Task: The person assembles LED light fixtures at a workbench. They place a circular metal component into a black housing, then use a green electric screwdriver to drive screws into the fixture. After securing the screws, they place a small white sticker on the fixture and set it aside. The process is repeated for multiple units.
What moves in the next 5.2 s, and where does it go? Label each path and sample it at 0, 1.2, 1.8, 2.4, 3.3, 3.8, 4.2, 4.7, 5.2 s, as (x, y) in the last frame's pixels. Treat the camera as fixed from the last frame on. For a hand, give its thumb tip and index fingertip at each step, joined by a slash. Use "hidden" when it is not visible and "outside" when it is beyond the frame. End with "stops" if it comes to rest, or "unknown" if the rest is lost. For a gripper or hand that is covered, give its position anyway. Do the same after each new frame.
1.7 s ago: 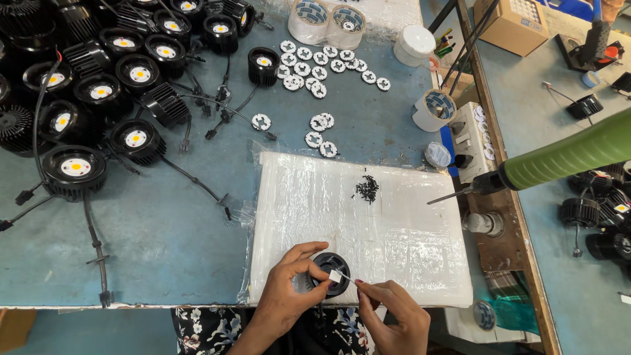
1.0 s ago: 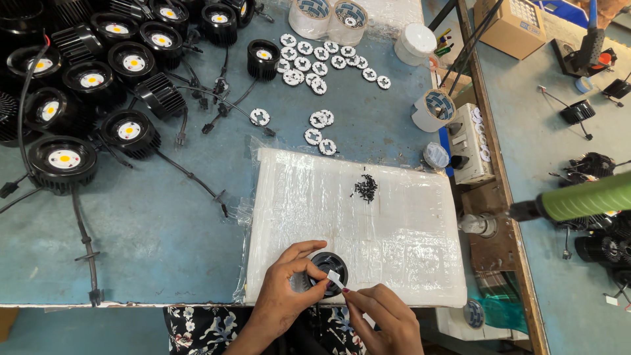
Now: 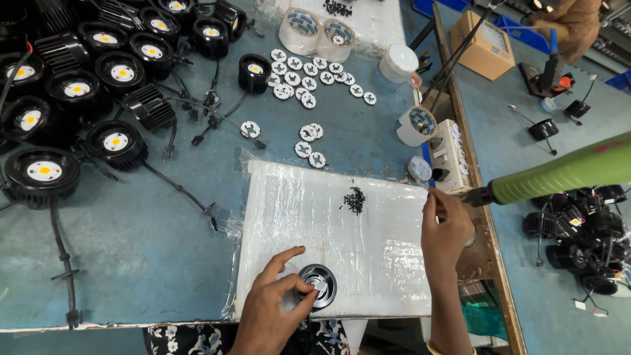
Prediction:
left hand: (315, 297)/(307, 293) (307, 295)/(307, 291) (315, 293)/(308, 283) (323, 324)/(321, 289) (324, 308)/(313, 276) (328, 325)/(318, 290) (319, 318)/(312, 283) (322, 313)/(314, 284) (325, 309)/(315, 281)
right hand: (430, 196)/(433, 189) (340, 292)/(334, 277) (332, 285)/(334, 291) (331, 287)/(335, 285) (325, 321)/(328, 315) (325, 315)/(325, 297) (322, 310)/(316, 299) (334, 306)/(327, 288) (334, 299)/(327, 283)

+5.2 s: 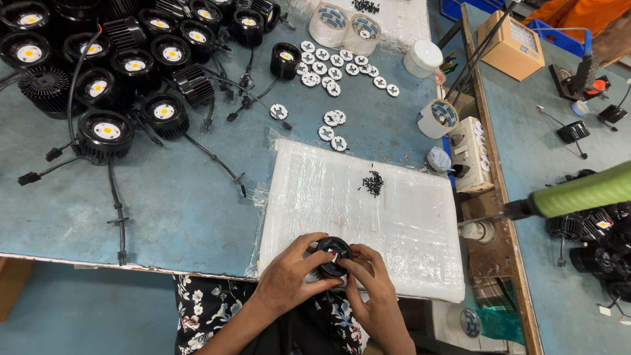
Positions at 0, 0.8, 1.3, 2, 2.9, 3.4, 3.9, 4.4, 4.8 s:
small square LED chip: (333, 255) (334, 256) (332, 258) (329, 261) (327, 262) (326, 262) (328, 262) (325, 261) (322, 263)
left hand: (340, 285)/(331, 257) (339, 285)/(331, 257) (331, 288)/(325, 252) (324, 292)/(324, 261) (319, 292)/(320, 267) (319, 293)/(321, 266) (321, 290)/(324, 259) (316, 303)/(318, 261) (330, 307)/(312, 259)
right hand: (348, 277)/(342, 260) (352, 278)/(344, 259) (358, 285)/(344, 267) (355, 282)/(338, 267) (348, 283)/(331, 264) stops

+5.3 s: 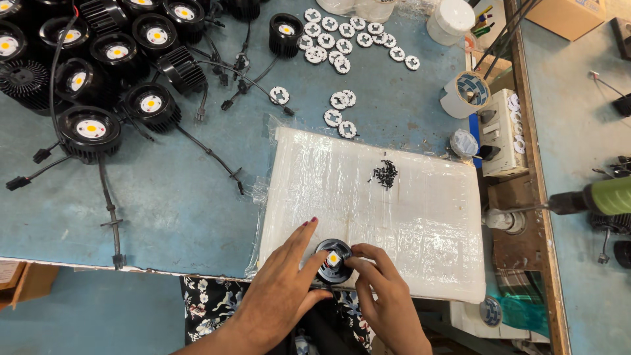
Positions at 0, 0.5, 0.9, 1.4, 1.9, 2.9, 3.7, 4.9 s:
white round LED holder disc: (347, 129) (347, 129) (347, 129) (347, 129) (347, 129) (347, 129) (359, 226) (337, 263)
left hand: (330, 300)/(325, 254) (330, 293)/(327, 257) (332, 293)/(331, 257) (336, 294)/(334, 258) (336, 288)/(336, 254) (333, 293)/(333, 256) (338, 297)/(326, 251) (341, 294)/(328, 250)
right hand: (360, 278)/(347, 262) (362, 285)/(344, 265) (366, 286)/(343, 269) (368, 289)/(342, 270) (361, 143)/(364, 134) (369, 239)/(372, 214) (356, 245)/(358, 217) (338, 277)/(350, 253)

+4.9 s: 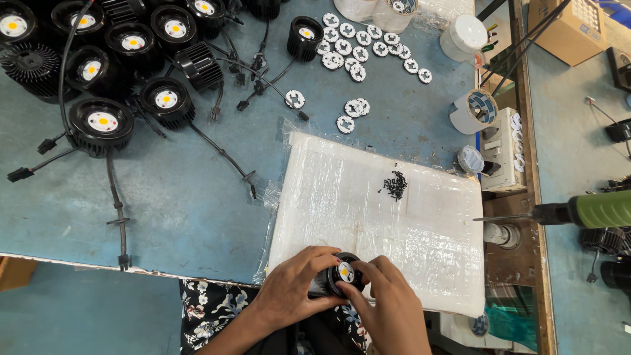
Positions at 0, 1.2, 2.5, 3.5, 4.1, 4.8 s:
left hand: (343, 302)/(334, 258) (339, 303)/(337, 272) (333, 304)/(334, 272) (328, 301)/(336, 274) (330, 301)/(338, 276) (333, 278)/(351, 267)
right hand: (341, 285)/(353, 261) (345, 285)/(345, 266) (346, 305)/(347, 278) stops

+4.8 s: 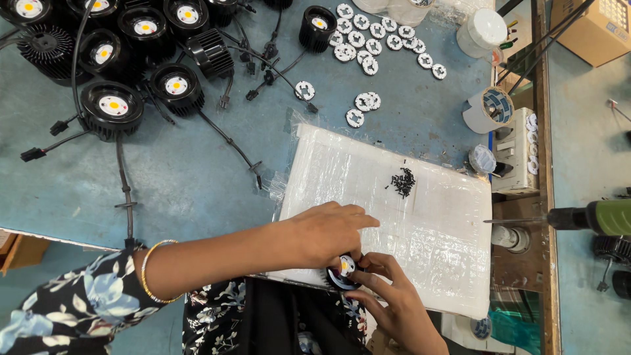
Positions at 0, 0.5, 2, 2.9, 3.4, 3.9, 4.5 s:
black round light housing: (344, 272) (344, 274) (345, 285) (341, 279) stops
left hand: (335, 272)/(354, 263) (337, 274)/(349, 265) (342, 277)/(349, 273) (332, 273)/(340, 265) (332, 274)/(339, 263) (331, 277)/(340, 261) (332, 282)/(337, 266)
right hand: (347, 298)/(351, 276) (346, 300)/(349, 271) (350, 304)/(342, 289) (333, 302)/(351, 268) (333, 299)/(339, 270) (335, 298)/(354, 264) (335, 302)/(365, 256)

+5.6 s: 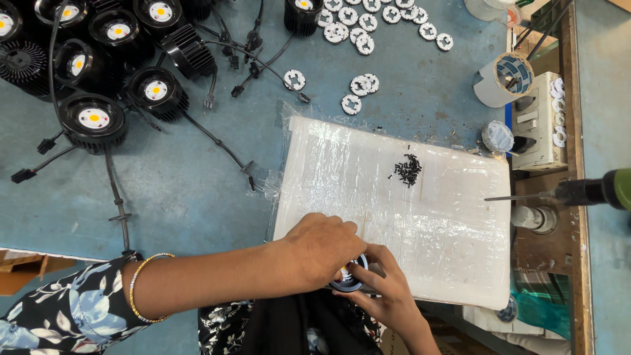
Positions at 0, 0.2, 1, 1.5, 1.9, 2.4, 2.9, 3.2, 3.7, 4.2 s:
black round light housing: (350, 274) (351, 274) (358, 279) (367, 285) (366, 281) (373, 269) (370, 267) (345, 268) (343, 260) (342, 262)
white round LED holder disc: (346, 271) (346, 271) hidden hidden hidden hidden hidden (343, 263) stops
left hand: (339, 279)/(348, 259) (338, 279)/(347, 262) (330, 285)/(347, 262) (330, 289)/(341, 272) (328, 283)/(339, 264) (341, 281)/(342, 272) (337, 271)/(346, 262) (333, 267)/(345, 251) (329, 292)/(346, 260) (334, 293)/(343, 263)
right hand: (338, 296)/(347, 265) (340, 296)/(345, 266) (334, 294)/(351, 243) (341, 299)/(354, 255) (344, 294)/(349, 254) (354, 288)/(349, 252) (353, 284)/(347, 246) (347, 289)/(349, 256) (350, 284)/(350, 261) (351, 286)/(349, 247)

